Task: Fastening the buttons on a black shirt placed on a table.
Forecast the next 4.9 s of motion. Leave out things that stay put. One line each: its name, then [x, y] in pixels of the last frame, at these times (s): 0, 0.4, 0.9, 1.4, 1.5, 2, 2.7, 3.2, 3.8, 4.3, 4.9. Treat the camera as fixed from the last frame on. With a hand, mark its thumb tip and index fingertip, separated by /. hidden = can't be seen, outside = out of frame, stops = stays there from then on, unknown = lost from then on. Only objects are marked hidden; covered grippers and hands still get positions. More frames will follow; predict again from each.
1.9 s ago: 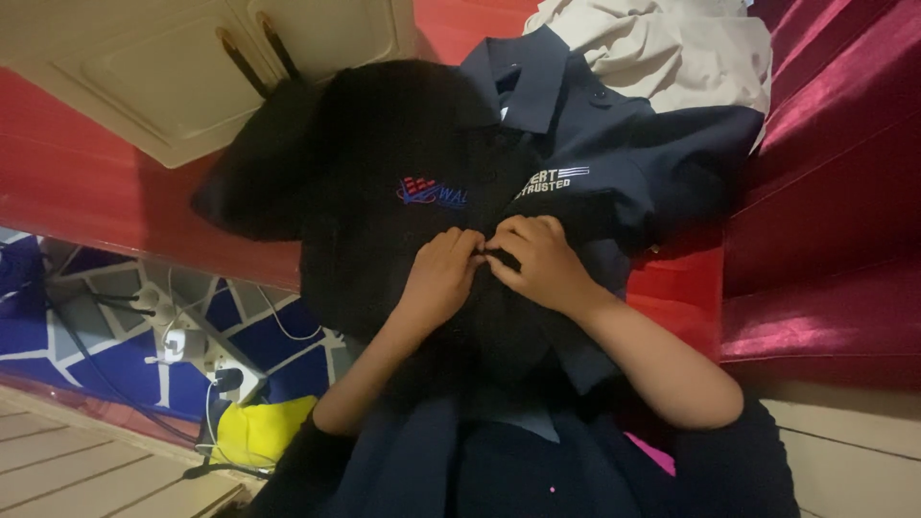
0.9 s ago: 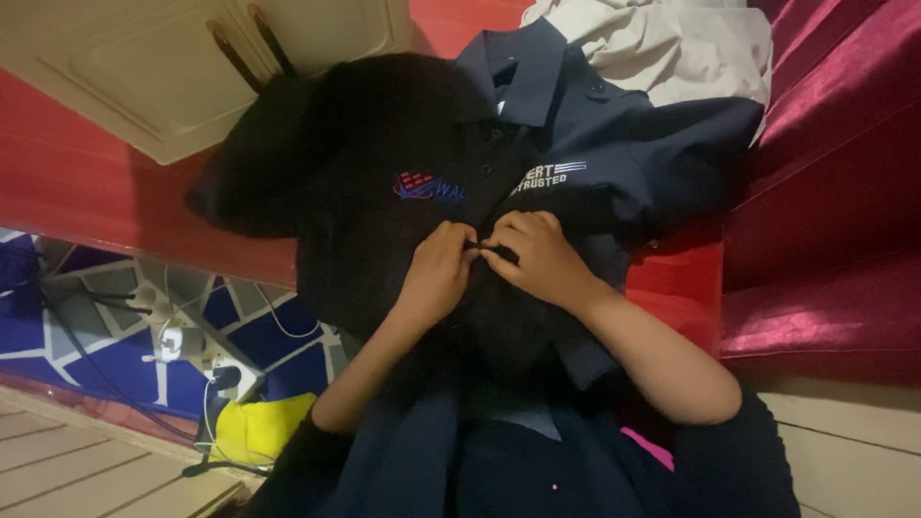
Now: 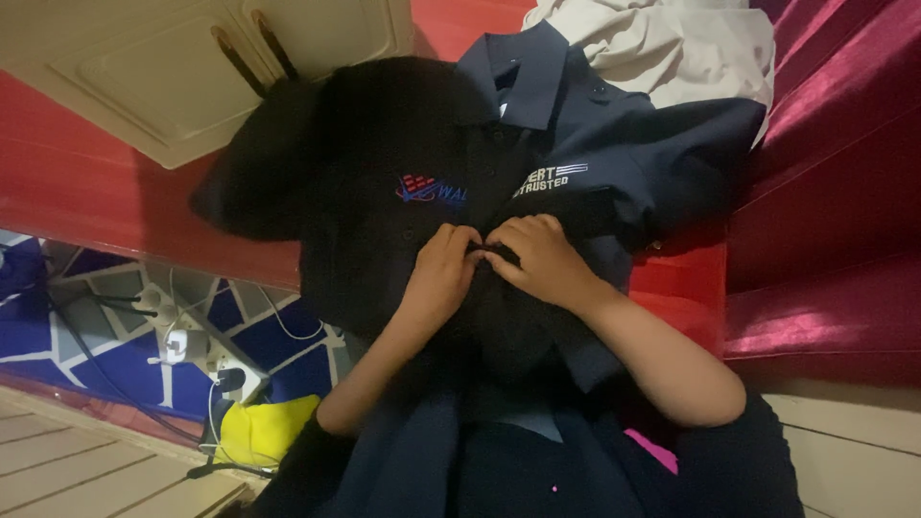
left hand: [480, 255]/[475, 240] [480, 255]/[475, 241] [483, 258]/[477, 244] [480, 259]/[480, 247] [480, 258]/[480, 247] [480, 258]/[481, 245] [479, 259]/[483, 245] [477, 258]/[480, 246] [471, 253]/[472, 241] [481, 253]/[468, 242] [476, 251]/[456, 237]

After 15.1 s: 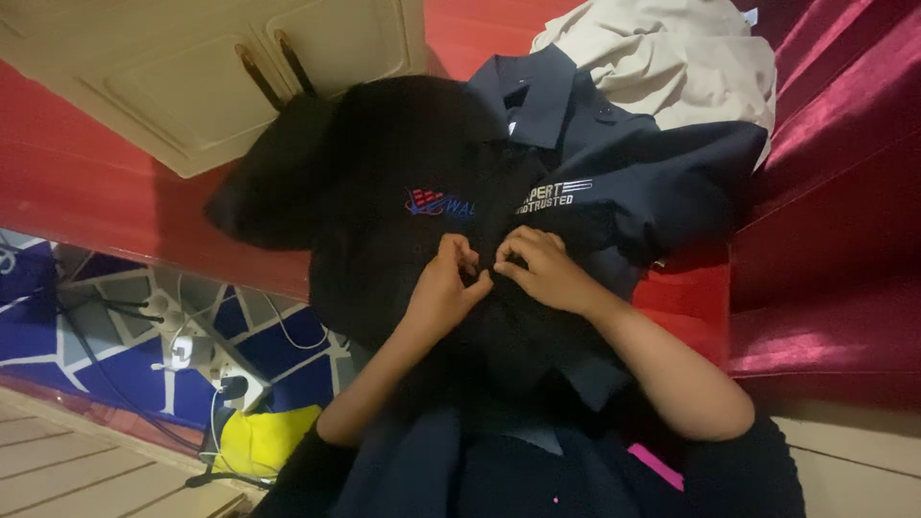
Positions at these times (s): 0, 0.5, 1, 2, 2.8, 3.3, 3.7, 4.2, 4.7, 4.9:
dark button-up shirt with logos: [486, 226] [488, 226] [483, 226] [481, 230] [487, 187] [487, 180] [485, 186] [482, 197] [478, 210] [479, 212]
left hand: [490, 277]/[467, 250] [489, 278]/[468, 253] [486, 275]/[465, 253] [481, 261]/[459, 244] [523, 49]/[506, 23] [521, 65]/[507, 27] [491, 188]/[482, 168] [480, 215]/[476, 205] [477, 235]/[476, 225] [472, 235]/[473, 231]
right hand: [499, 269]/[503, 263] [500, 267]/[503, 261] [497, 269]/[499, 262] [505, 314]/[515, 303] [531, 161]/[548, 153] [529, 151]/[538, 146] [536, 176]/[537, 171] [512, 208]/[526, 200] [494, 236]/[509, 225] [488, 242]/[501, 230]

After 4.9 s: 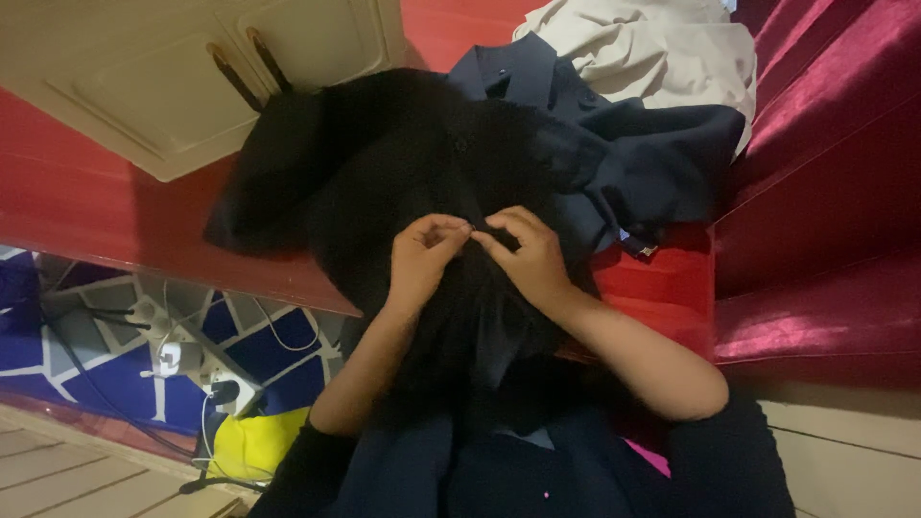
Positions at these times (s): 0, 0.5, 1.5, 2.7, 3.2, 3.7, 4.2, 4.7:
left hand: [462, 230]/[463, 225] [460, 230]/[465, 224] [463, 232]/[453, 198] [466, 238]/[461, 227] stops

